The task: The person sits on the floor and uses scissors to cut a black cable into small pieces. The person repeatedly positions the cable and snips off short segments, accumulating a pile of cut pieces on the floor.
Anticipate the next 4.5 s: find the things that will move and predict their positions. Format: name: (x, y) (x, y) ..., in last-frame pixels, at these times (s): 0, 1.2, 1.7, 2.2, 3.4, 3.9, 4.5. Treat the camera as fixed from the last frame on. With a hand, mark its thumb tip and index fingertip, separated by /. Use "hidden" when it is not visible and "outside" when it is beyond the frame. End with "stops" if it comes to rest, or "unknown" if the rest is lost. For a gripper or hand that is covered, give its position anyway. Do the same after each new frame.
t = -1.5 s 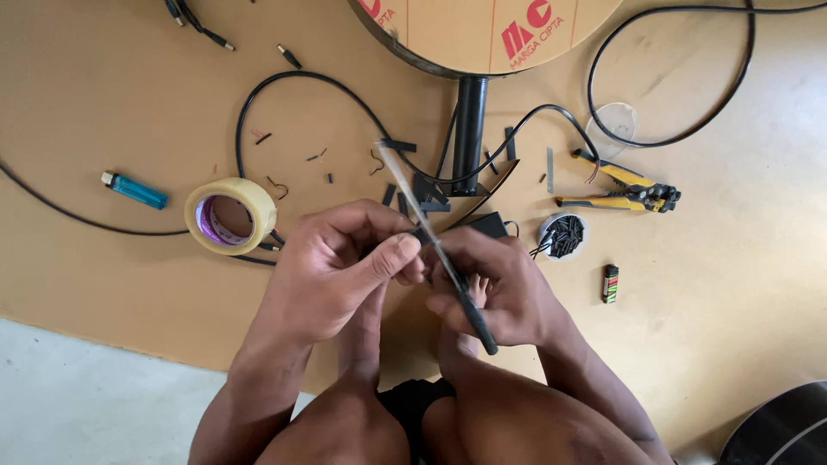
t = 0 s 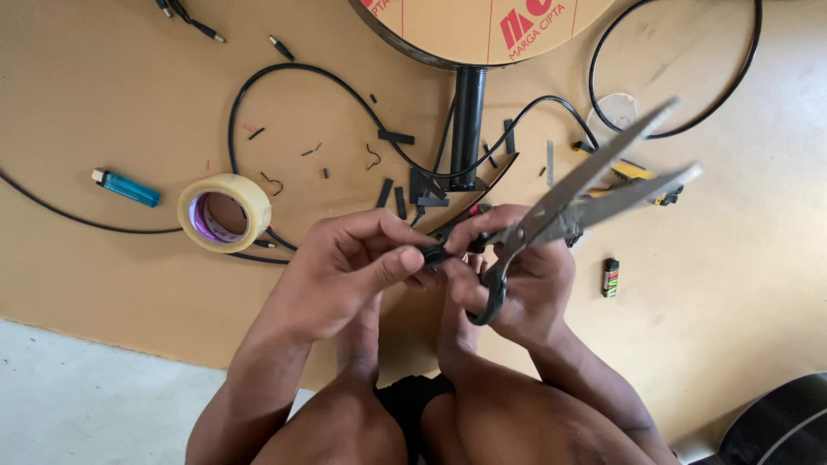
large black-handled scissors: (532, 226) (470, 235) (475, 224) (520, 215) (530, 200) (538, 196) (542, 188)
bunch of short black tubing pieces: (433, 254) (438, 249) (402, 220) (413, 185) (395, 185) stops
left hand: (418, 260)/(423, 255) (422, 265)/(427, 252) (391, 225)/(399, 216) (398, 192)/(403, 183) (410, 241)/(397, 228) (374, 270)/(363, 253) (391, 199)/(391, 189)
right hand: (452, 260)/(478, 228) (436, 258)/(452, 228) (451, 239)/(465, 220) (488, 223)/(517, 202) (491, 215)/(520, 192) stops

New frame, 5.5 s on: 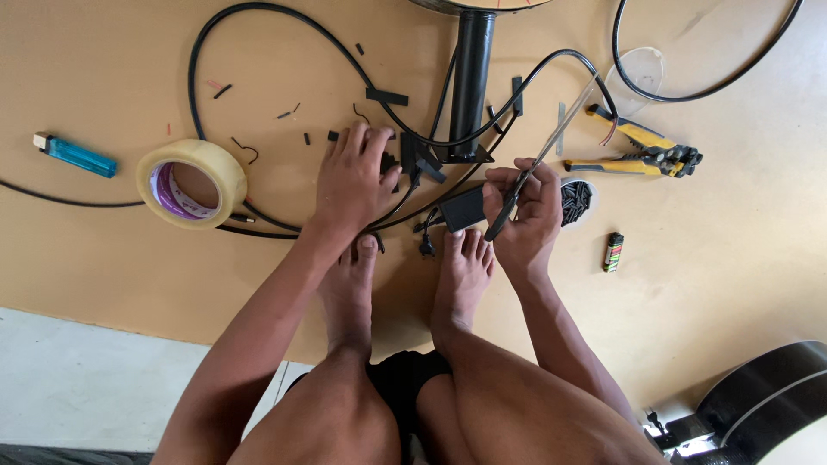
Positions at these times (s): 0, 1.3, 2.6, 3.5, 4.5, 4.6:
large black-handled scissors: (536, 163) (492, 174) (632, 156) (511, 165) (484, 182) (472, 189)
long flat black tubing strip: (278, 235) (278, 235) (288, 235) (287, 268) (371, 278) (374, 292)
short black tubing piece: hidden (444, 215) (558, 156) (463, 179) (414, 173) (416, 179)
left hand: (396, 170)/(388, 134) (431, 225)/(436, 221) (379, 232)/(371, 221) (412, 256)/(425, 246) (382, 200)/(423, 176) (409, 188)/(432, 168)
right hand: (485, 188)/(518, 162) (448, 205)/(477, 173) (578, 155)/(618, 144) (463, 212)/(486, 177) (425, 251)/(446, 197) (411, 263)/(430, 214)

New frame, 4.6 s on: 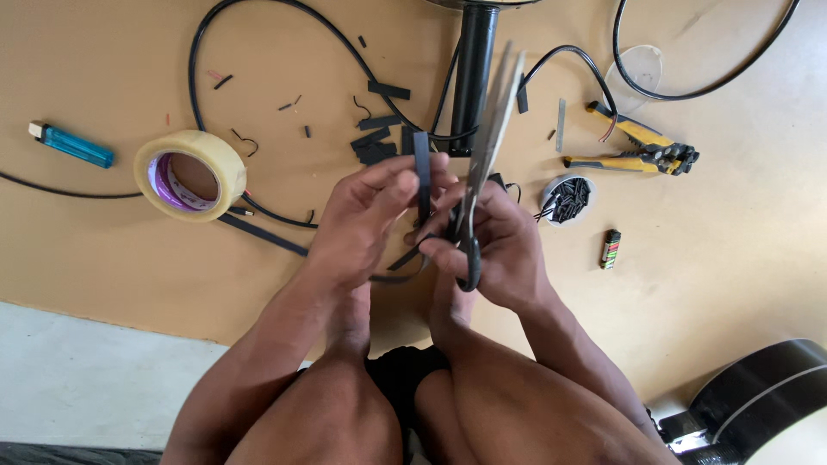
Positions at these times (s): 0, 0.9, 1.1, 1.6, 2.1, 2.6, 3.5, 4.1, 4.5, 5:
large black-handled scissors: (479, 178) (516, 161) (534, 173) (551, 186) (536, 158) (600, 200) (606, 205) (603, 199) (547, 144) (562, 221)
long flat black tubing strip: (385, 278) (391, 268) (394, 270) (398, 273) (403, 268) (304, 255) (299, 264) (305, 259) (377, 297) (344, 306)
short black tubing piece: (423, 168) (444, 213) (445, 214) (445, 218) (445, 230) (454, 250) (454, 256) (458, 258) (462, 220) (444, 224)
left hand: (416, 176)/(439, 156) (429, 219)/(445, 212) (431, 224)/(448, 212) (431, 228)/(451, 236) (434, 236)/(452, 242) (426, 269)/(442, 250) (430, 270)/(437, 258) (436, 283)/(453, 253) (418, 280)/(465, 241) (409, 298)/(449, 229)
right hand: (416, 253)/(437, 203) (458, 208)/(497, 157) (449, 213)/(490, 162) (459, 217)/(498, 176) (451, 236)/(484, 169) (477, 257)/(524, 211) (475, 260)/(525, 216) (483, 255)/(527, 208) (473, 220)/(506, 158) (564, 312)/(535, 228)

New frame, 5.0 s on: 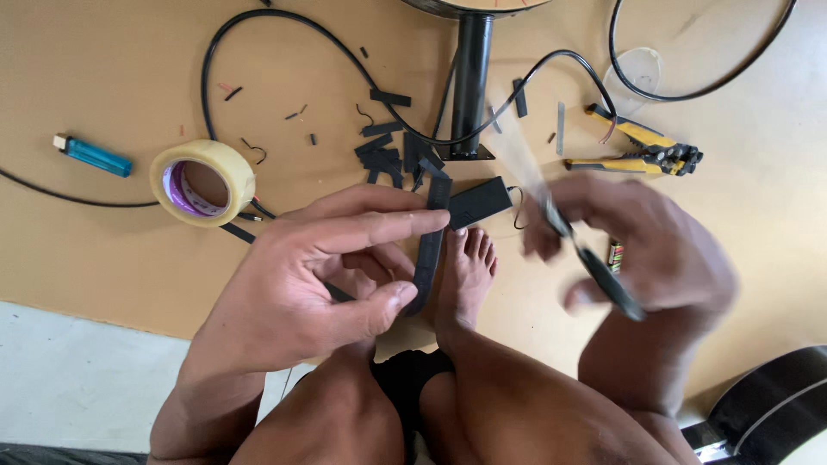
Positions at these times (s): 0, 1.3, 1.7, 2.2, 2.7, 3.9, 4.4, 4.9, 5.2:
large black-handled scissors: (553, 217) (502, 285) (496, 282) (496, 283) (491, 278) (640, 156) (550, 165) (581, 169) (605, 209)
long flat black tubing strip: (339, 294) (376, 299) (366, 301) (424, 332) (411, 330) (295, 241) (278, 255) stops
short black tubing piece: (435, 220) (460, 235) (456, 236) (458, 237) (449, 221) (477, 248) (447, 266) (454, 251) (455, 248)
left hand: (404, 291)/(440, 224) (433, 312)/(471, 237) (420, 303)/(468, 240) (429, 303)/(472, 237) (423, 291)/(459, 226) (424, 272)/(432, 274) (430, 270)/(437, 236) (436, 274)/(448, 254) (436, 277)/(446, 254)
right hand: (558, 306)/(527, 224) (554, 359)/(494, 294) (546, 355)/(492, 293) (545, 351)/(491, 295) (539, 348)/(490, 286) (504, 238)/(552, 186) (453, 250)/(486, 204) (465, 236)/(508, 194) (465, 246)/(528, 196)

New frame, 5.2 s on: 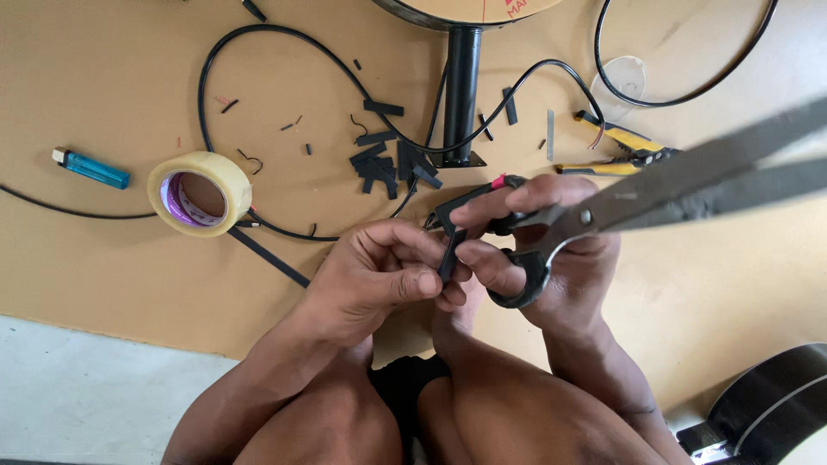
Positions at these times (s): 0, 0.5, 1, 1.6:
large black-handled scissors: (594, 216) (590, 237) (570, 241) (566, 256)
right hand: (461, 253)/(520, 205) (460, 251)/(512, 211) (451, 261)/(496, 216) (455, 260)/(490, 226)

